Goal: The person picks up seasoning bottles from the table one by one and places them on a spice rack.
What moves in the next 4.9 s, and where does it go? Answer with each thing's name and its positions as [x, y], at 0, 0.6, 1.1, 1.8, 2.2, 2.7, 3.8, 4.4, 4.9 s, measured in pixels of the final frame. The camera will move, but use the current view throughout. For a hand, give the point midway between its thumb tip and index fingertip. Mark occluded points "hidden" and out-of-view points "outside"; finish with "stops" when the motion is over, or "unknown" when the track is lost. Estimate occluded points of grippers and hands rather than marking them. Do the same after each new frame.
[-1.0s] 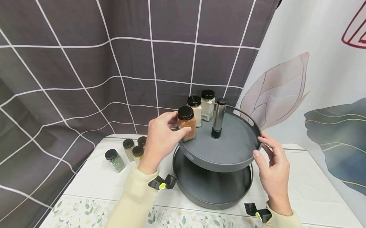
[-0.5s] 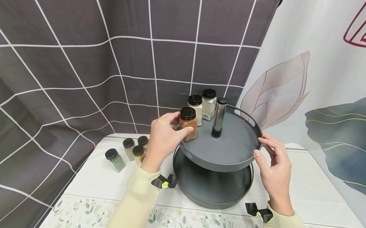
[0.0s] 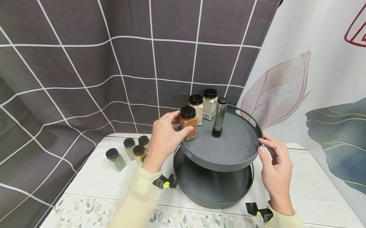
left hand: [190, 120] [177, 116] [157, 122] [136, 131] [124, 137] [115, 144] [113, 156] [115, 160] [112, 161]

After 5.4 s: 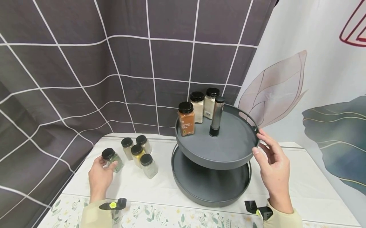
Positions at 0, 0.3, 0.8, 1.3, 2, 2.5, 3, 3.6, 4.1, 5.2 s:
green herb jar with black lid: [113, 159] [111, 157] [110, 150] [110, 144] [120, 137] [129, 133] [140, 127] [158, 122] [173, 121] [188, 128]
left hand: [109, 160] [107, 157] [105, 151] [106, 144] [117, 137] [126, 133] [138, 127] [158, 121] [173, 120] [188, 125]

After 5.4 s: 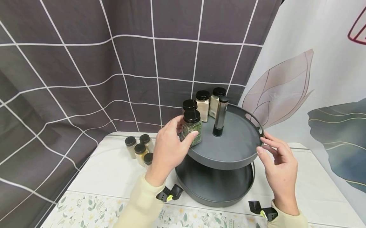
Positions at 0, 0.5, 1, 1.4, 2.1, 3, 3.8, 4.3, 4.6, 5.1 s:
left hand: [192, 124] [193, 125] [194, 126] [191, 126] [166, 129] [135, 138] [128, 144] stops

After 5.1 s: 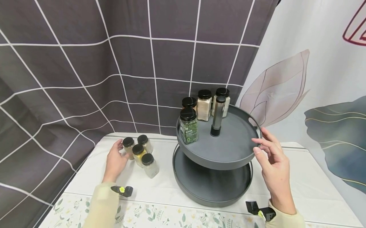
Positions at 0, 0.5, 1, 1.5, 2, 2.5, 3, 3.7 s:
tan spice jar with black lid: [129, 148] [129, 147] [129, 147] [129, 148] [126, 148] [124, 143] [124, 137] [126, 130]
left hand: [126, 147] [128, 146] [128, 147] [128, 148] [124, 147] [121, 143] [122, 137] [123, 130]

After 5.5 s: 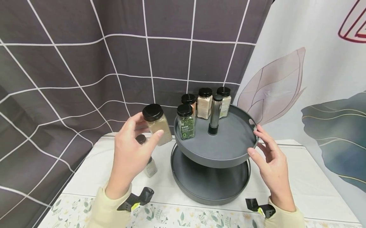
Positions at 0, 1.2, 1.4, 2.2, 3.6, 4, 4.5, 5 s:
tan spice jar with black lid: [157, 124] [189, 125] [190, 125] [194, 130] [195, 132] [191, 128] stops
left hand: [156, 123] [187, 125] [189, 124] [194, 128] [195, 132] [185, 129] [150, 129] [132, 135]

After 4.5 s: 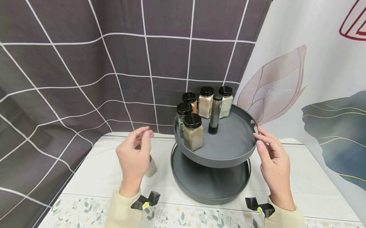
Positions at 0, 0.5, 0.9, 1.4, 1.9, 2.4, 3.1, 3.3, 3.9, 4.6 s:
left hand: [149, 129] [131, 135] [126, 141] [131, 146] [142, 151] [145, 156] [148, 162] [148, 164] [149, 167] [149, 167]
right hand: [260, 138] [259, 140] [259, 139] [259, 137] [258, 137] [259, 137] [257, 139] [257, 140] stops

